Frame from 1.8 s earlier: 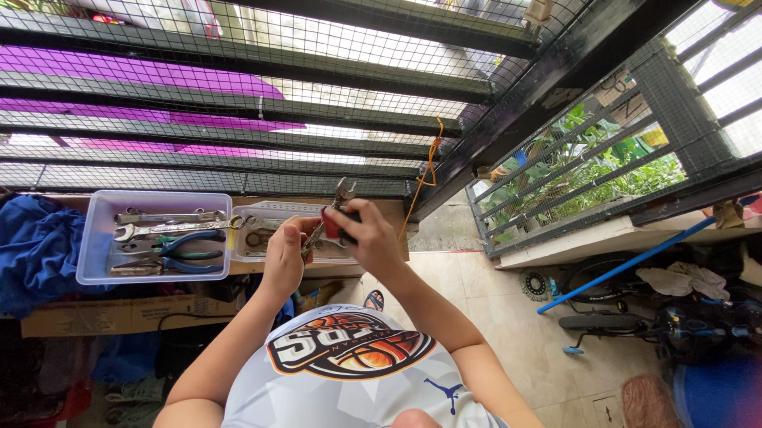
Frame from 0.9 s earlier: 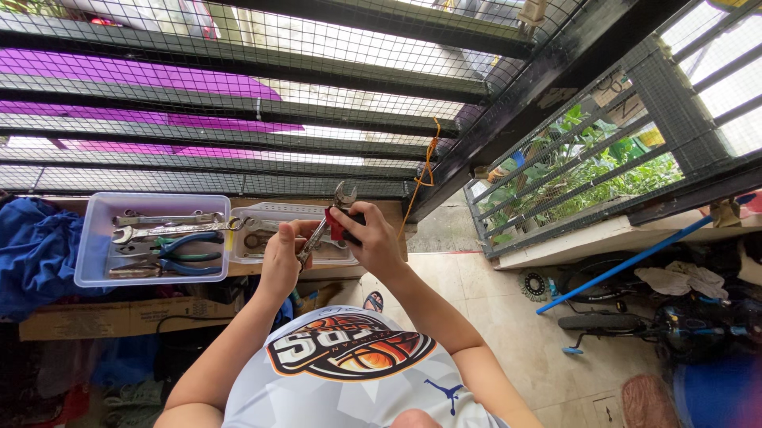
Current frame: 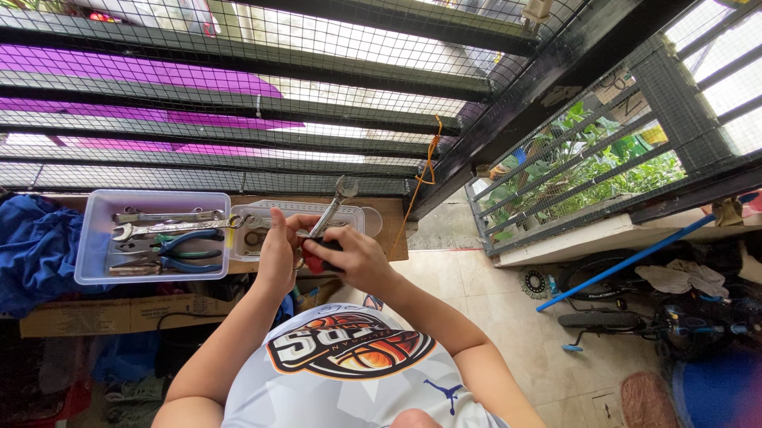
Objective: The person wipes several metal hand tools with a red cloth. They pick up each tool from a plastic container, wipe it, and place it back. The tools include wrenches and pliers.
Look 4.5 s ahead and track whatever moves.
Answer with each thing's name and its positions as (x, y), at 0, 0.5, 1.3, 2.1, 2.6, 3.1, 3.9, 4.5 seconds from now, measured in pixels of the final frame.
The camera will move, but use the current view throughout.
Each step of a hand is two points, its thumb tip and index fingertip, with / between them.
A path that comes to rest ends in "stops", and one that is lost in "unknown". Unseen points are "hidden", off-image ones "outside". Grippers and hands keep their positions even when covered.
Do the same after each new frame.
red and black cloth: (318, 256) (319, 255) (318, 252) (337, 236) (355, 212) (350, 219) (331, 235) (318, 251)
left hand: (272, 210)/(321, 222) (276, 213)/(322, 224) (286, 217)/(326, 222) (282, 214)/(320, 215) (327, 239)/(337, 222) (312, 225)/(331, 219) (282, 212)/(318, 224) (276, 211)/(309, 212)
right hand: (326, 258)/(308, 241) (330, 260)/(306, 248) (328, 257)/(311, 239) (342, 247)/(328, 218) (355, 225)/(348, 197) (353, 230)/(343, 202) (337, 247)/(323, 218) (328, 258)/(309, 236)

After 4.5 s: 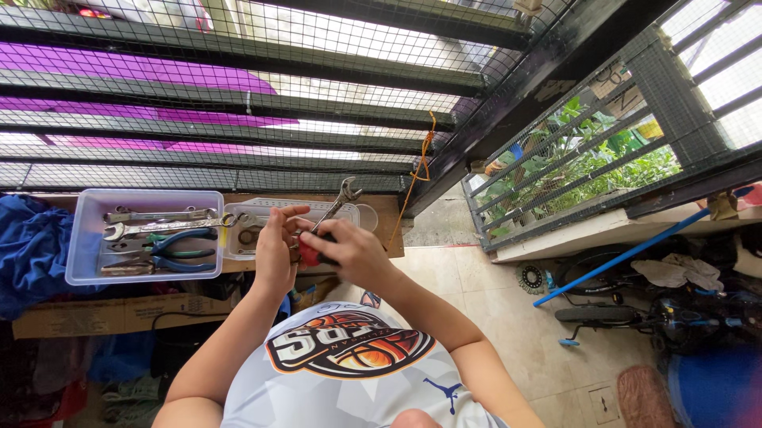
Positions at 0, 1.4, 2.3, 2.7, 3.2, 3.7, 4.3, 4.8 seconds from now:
silver open-end wrench: (323, 219) (325, 221) (329, 218) (330, 219) (330, 224) (335, 222) (337, 216) (338, 214)
red and black cloth: (314, 250) (350, 217) (329, 240) (328, 245) (347, 218) (360, 199) (373, 192) (364, 196)
left hand: (272, 209)/(305, 210) (294, 217)/(318, 221) (299, 220)/(330, 221) (299, 221)/(330, 224) (307, 225)/(331, 226) (314, 229)/(335, 227) (326, 236)/(331, 219) (328, 234)/(329, 215)
right hand: (325, 256)/(305, 234) (351, 232)/(345, 200) (340, 243)/(324, 221) (339, 246)/(321, 226) (351, 231)/(339, 205) (360, 216)/(354, 186) (362, 193)/(361, 189) (350, 201)/(352, 199)

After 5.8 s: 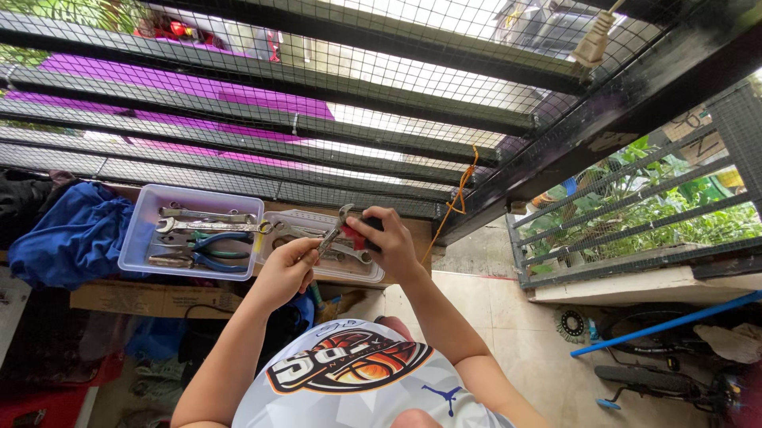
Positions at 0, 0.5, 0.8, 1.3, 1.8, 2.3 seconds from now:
red and black cloth: (361, 233) (372, 228) (367, 232) (338, 259) (362, 238) (349, 242)
right hand: (365, 244)/(351, 219) (373, 243)/(364, 218) (370, 247)/(360, 220) (344, 268)/(333, 241) (362, 249)/(357, 227) (353, 257)/(344, 226)

